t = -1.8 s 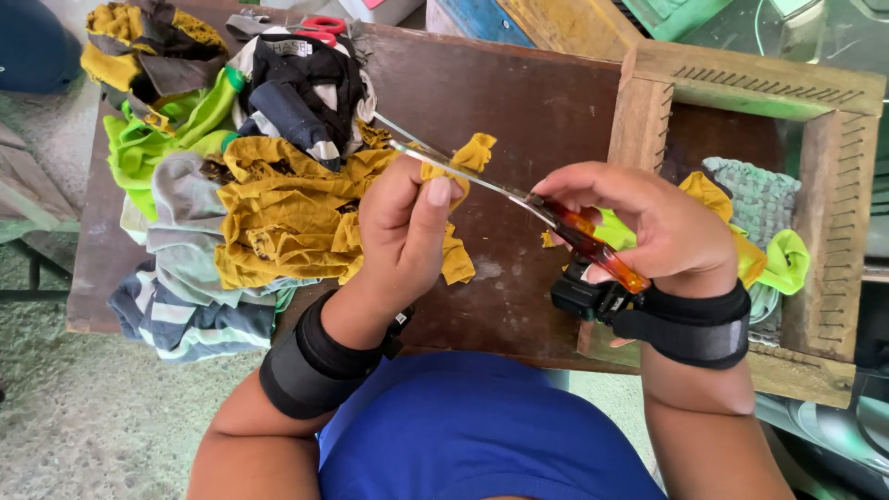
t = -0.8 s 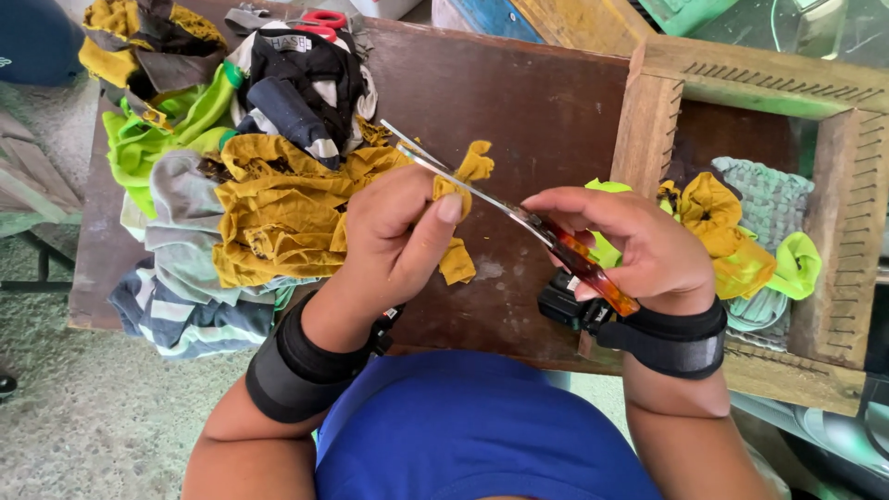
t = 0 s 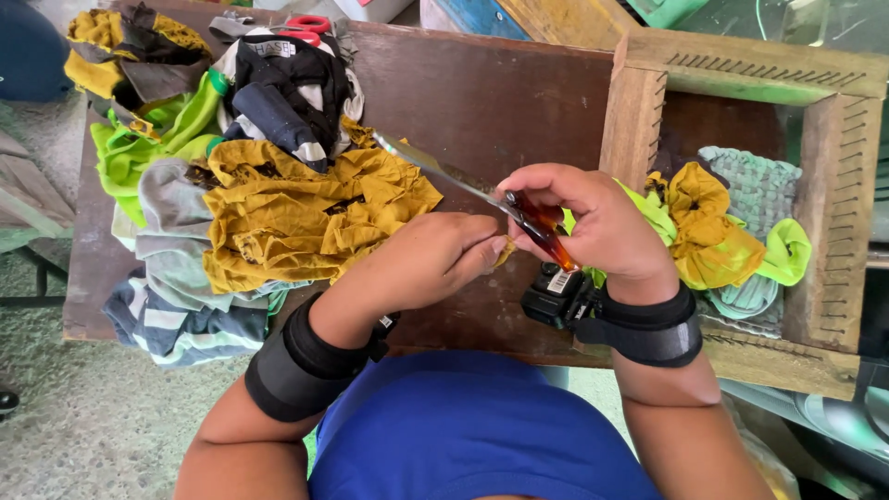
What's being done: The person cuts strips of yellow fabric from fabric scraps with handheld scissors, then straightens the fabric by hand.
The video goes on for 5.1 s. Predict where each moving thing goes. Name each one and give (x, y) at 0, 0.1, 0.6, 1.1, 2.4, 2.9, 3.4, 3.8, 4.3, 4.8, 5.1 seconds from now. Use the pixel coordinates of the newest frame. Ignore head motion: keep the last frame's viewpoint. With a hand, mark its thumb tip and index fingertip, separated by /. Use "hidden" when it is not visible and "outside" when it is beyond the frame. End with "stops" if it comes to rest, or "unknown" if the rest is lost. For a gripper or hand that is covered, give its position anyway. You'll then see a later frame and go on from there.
scissors with amber handles: (500, 203) (498, 192) (531, 151) (545, 153) (492, 154) (482, 158) (478, 163) (485, 193) (483, 182) stops
long yellow fabric strip: (504, 250) (506, 248) (488, 220) (478, 213) (399, 150) (396, 157) (390, 151) (364, 150) (368, 154) (374, 164) (364, 165)
left hand: (501, 249)/(491, 250) (500, 247)/(490, 251) (518, 235)/(500, 198) (498, 218)/(504, 200) (397, 161)/(389, 144) (398, 160)/(386, 153) (392, 158)/(384, 147) (387, 146)/(372, 138) (389, 146)/(373, 142) (401, 162)/(389, 153) (391, 158)/(370, 156)
right hand: (511, 246)/(503, 191) (515, 239)/(503, 189) (516, 206)/(527, 150) (518, 192)/(537, 135) (508, 214)/(510, 134) (494, 208)/(504, 141) (494, 207)/(504, 148) (500, 248)/(494, 192) (494, 236)/(501, 181) (490, 257)/(498, 182) (496, 252)/(505, 186)

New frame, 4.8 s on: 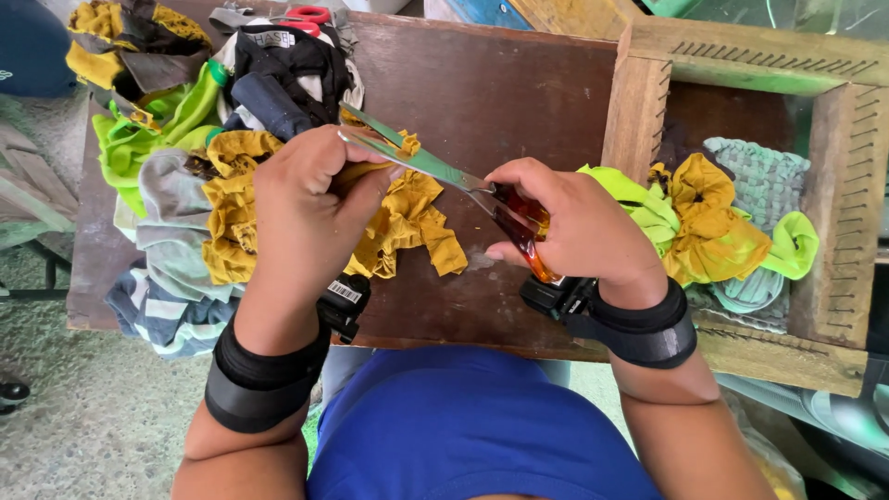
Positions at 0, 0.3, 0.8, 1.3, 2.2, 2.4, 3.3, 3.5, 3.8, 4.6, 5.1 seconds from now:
scissors with amber handles: (472, 186) (478, 189) (482, 196) (483, 200) (480, 196) (478, 196) (491, 139) (484, 141) stops
long yellow fabric strip: (367, 169) (357, 170) (364, 175) (351, 174) (337, 174) (335, 177) (397, 236) (398, 189) (291, 102) (383, 152) (424, 192)
left hand: (394, 166)/(381, 157) (384, 162)/(363, 161) (389, 168)/(371, 163) (375, 171)/(367, 162) (364, 166)/(302, 168) (367, 170)/(305, 167) (365, 237)/(419, 210) (373, 222)/(404, 190) (117, 182)/(30, 125) (262, 170)/(291, 172) (352, 220)/(342, 129)
right hand: (487, 261)/(494, 184) (494, 255)/(501, 189) (498, 264)/(504, 191) (502, 267)/(502, 192) (498, 256)/(505, 195) (497, 259)/(501, 194) (512, 164)/(510, 145) (424, 241)/(357, 139) (499, 126)/(485, 114) (516, 177)/(496, 153) (486, 189)/(480, 178)

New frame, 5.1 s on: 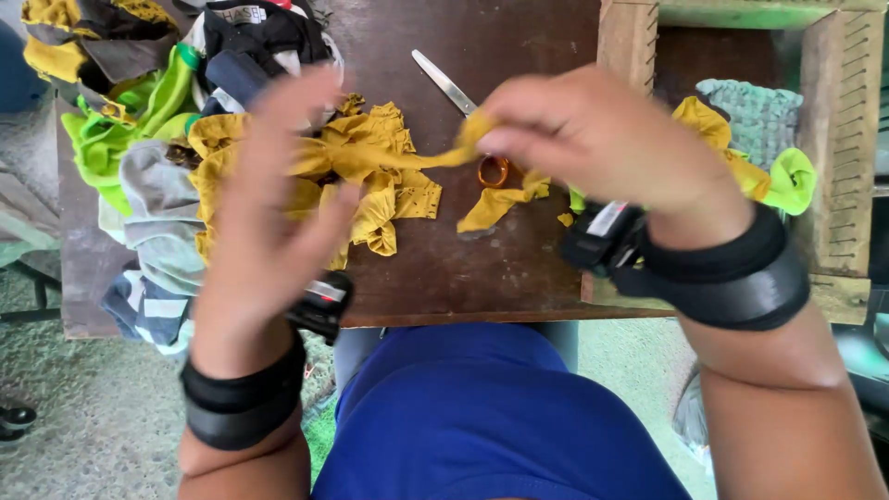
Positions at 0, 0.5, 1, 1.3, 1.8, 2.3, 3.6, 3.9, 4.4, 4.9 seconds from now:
long yellow fabric strip: (424, 158) (334, 87) (457, 175) (446, 108) (492, 163) (562, 163) (561, 161) (565, 171) (500, 158) (424, 147)
yellow fabric scrap with white tag: (714, 136) (714, 136) (714, 136) (714, 136) (714, 136) (714, 136) (673, 180) (689, 167) (592, 130) (535, 137)
left hand: (352, 192)/(333, 92) (58, 133)/(93, 137) (472, 202)/(464, 124) (345, 142)/(364, 148) (491, 203)/(484, 101) (552, 186)/(537, 201) (566, 189)/(586, 164) (577, 205)/(592, 188) (545, 180)/(558, 164) (489, 152)/(523, 136)
right hand: (488, 148)/(480, 140) (580, 78)/(559, 73) (486, 179)/(458, 155) (562, 114)/(533, 108) (543, 154)/(521, 135) (590, 160)/(591, 157) (687, 165)/(658, 152) (669, 175)/(652, 162) (616, 102)/(594, 50) (558, 171)/(565, 141)

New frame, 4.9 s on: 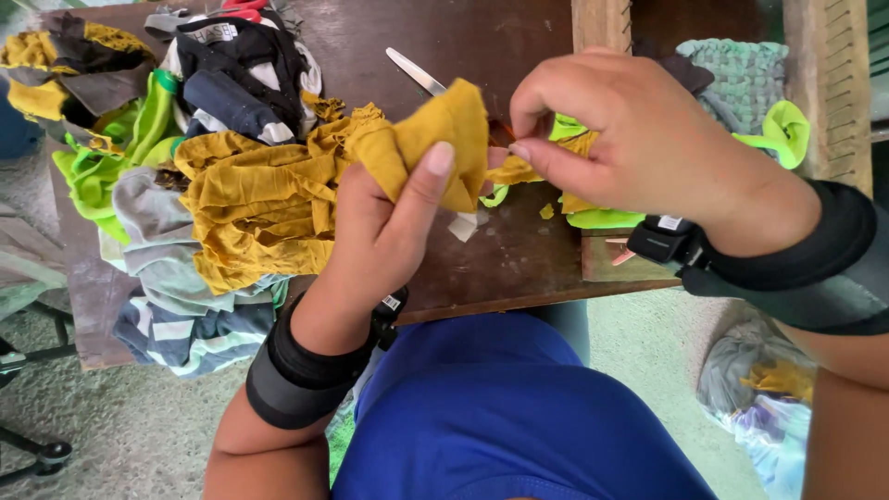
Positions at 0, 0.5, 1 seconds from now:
long yellow fabric strip: (378, 150) (373, 137) (362, 140)
yellow fabric scrap with white tag: (451, 139) (441, 146) (411, 164)
left hand: (444, 150)/(481, 129) (418, 141)/(458, 159) (394, 142)/(446, 155)
right hand: (524, 161)/(526, 130) (477, 191)/(445, 197) (458, 195)/(444, 173)

